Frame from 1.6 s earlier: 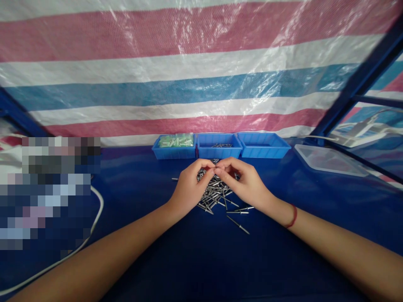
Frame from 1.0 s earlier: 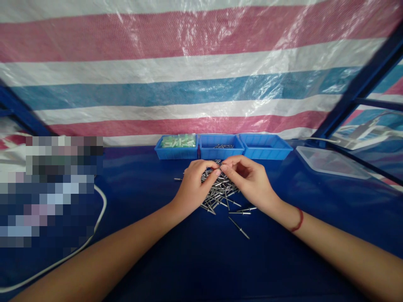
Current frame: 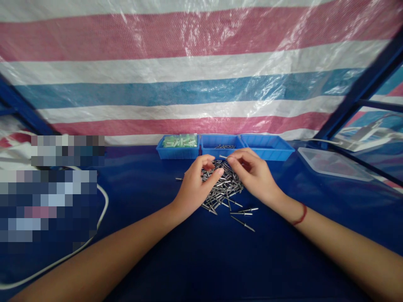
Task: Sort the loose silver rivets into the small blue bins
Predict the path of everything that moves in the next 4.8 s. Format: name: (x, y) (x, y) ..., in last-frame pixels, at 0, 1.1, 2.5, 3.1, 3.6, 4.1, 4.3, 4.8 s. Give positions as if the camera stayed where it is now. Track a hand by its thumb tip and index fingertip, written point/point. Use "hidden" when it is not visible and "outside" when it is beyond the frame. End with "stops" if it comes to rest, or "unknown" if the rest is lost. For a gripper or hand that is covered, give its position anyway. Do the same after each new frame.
left hand: (220, 171)/(215, 160) (218, 180)/(217, 181) (229, 173)/(226, 175) (228, 170)/(224, 171) (221, 169)/(223, 169) (220, 172)/(221, 172) (218, 170)/(219, 170) (219, 170)/(217, 172)
right hand: (230, 159)/(228, 162) (238, 160)/(233, 159) (240, 162)/(233, 159) (239, 163)/(232, 160) (227, 167)/(225, 169) (225, 168)/(223, 167) (225, 168)/(221, 167) (223, 172)/(216, 174)

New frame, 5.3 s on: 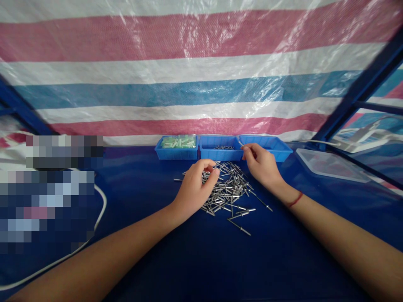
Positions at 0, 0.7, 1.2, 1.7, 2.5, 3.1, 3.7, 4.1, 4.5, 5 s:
silver rivet: hidden hidden hidden (220, 172) (220, 168) (220, 168) (222, 166) (240, 145) hidden hidden
left hand: (217, 171)/(216, 167) (225, 176)/(230, 175) (225, 181)/(226, 180) (218, 174)/(221, 170) (217, 171)/(218, 169) (215, 169)/(218, 169) (217, 169)/(220, 169) (215, 169)/(218, 162) (211, 167)/(217, 165) (196, 167)/(202, 169)
right hand: (244, 148)/(240, 152) (238, 151)/(238, 149) (236, 158)/(232, 155) (227, 173)/(225, 177) (221, 172)/(218, 175) (223, 171)/(221, 169) (226, 167)/(225, 173) (241, 149)/(240, 147) (240, 155)/(237, 153) (235, 166)/(230, 166)

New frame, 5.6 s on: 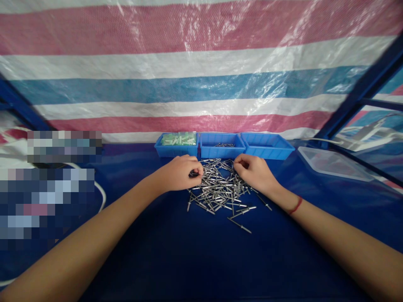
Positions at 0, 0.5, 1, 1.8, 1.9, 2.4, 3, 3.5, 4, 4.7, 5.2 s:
silver rivet: hidden hidden hidden hidden hidden (214, 162) (220, 167) (220, 166) (227, 153) hidden hidden
right hand: (237, 165)/(235, 169) (236, 166)/(233, 169) (236, 167)/(233, 170) (235, 167)/(232, 170) (235, 167)/(232, 170) (224, 173)/(219, 171) (222, 169)/(219, 165) (222, 169)/(217, 166) (231, 155)/(227, 157) (241, 149)/(239, 144) (241, 154)/(237, 149)

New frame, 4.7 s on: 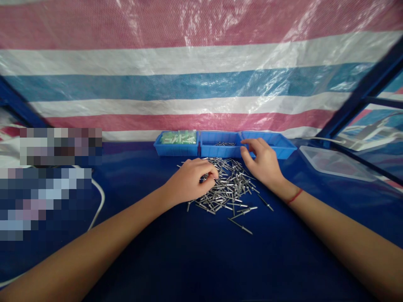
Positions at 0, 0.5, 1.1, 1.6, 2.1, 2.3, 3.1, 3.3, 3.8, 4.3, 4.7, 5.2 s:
silver rivet: hidden hidden hidden hidden hidden (218, 166) (219, 165) (220, 166) (228, 152) hidden hidden hidden
left hand: (212, 176)/(216, 180) (207, 184)/(210, 188) (213, 185)/(214, 186) (213, 182)/(211, 186) (214, 168)/(215, 171) (215, 168)/(216, 163) (214, 166)/(215, 165) (214, 167)/(217, 168) (214, 165)/(217, 157) (219, 176)/(223, 170) (223, 188)/(226, 191) (219, 187)/(221, 189)
right hand: (242, 148)/(240, 144) (242, 153)/(238, 148) (240, 155)/(235, 150) (240, 155)/(235, 151) (221, 176)/(219, 178) (222, 173)/(218, 177) (225, 170)/(223, 168) (225, 170)/(224, 167) (235, 154)/(236, 160) (241, 144)/(242, 145) (237, 155)/(233, 154) (233, 161)/(228, 158)

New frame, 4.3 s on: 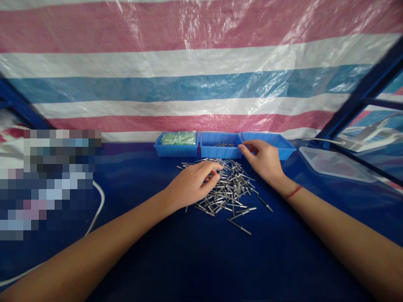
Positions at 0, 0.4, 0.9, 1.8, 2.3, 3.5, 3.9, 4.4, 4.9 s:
silver rivet: hidden hidden hidden hidden hidden (218, 166) (218, 168) (237, 142) hidden
left hand: (218, 176)/(222, 171) (222, 188)/(225, 191) (218, 188)/(221, 190) (218, 186)/(216, 187) (218, 180)/(218, 183) (217, 171)/(217, 169) (219, 171)/(217, 170) (216, 172)/(220, 163) (224, 189)/(229, 190)
right hand: (241, 145)/(241, 146) (236, 155)/(232, 155) (232, 162)/(227, 158) (231, 164)/(226, 160) (228, 167)/(223, 164) (222, 170)/(214, 168) (220, 174)/(211, 174) (241, 145)/(238, 145) (238, 151)/(234, 149)

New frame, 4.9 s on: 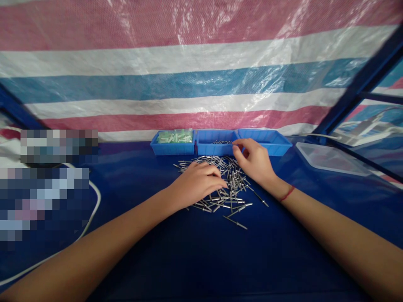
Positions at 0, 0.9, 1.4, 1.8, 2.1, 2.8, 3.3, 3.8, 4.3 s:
silver rivet: hidden hidden (216, 167) (215, 165) (216, 165) (217, 168) (231, 142) hidden hidden
left hand: (221, 186)/(226, 187) (224, 183)/(223, 184) (213, 168)/(214, 169) (212, 168)/(213, 162) (212, 167)/(213, 168) (211, 166)/(214, 170) (208, 160)/(211, 154) (217, 171)/(221, 169) (234, 190)/(230, 188)
right hand: (234, 148)/(231, 146) (231, 154)/(225, 152) (217, 170)/(216, 172) (216, 171)/(214, 174) (217, 170)/(214, 174) (218, 171)/(216, 172) (236, 143)/(235, 142) (238, 146)/(232, 143) (235, 153)/(230, 152)

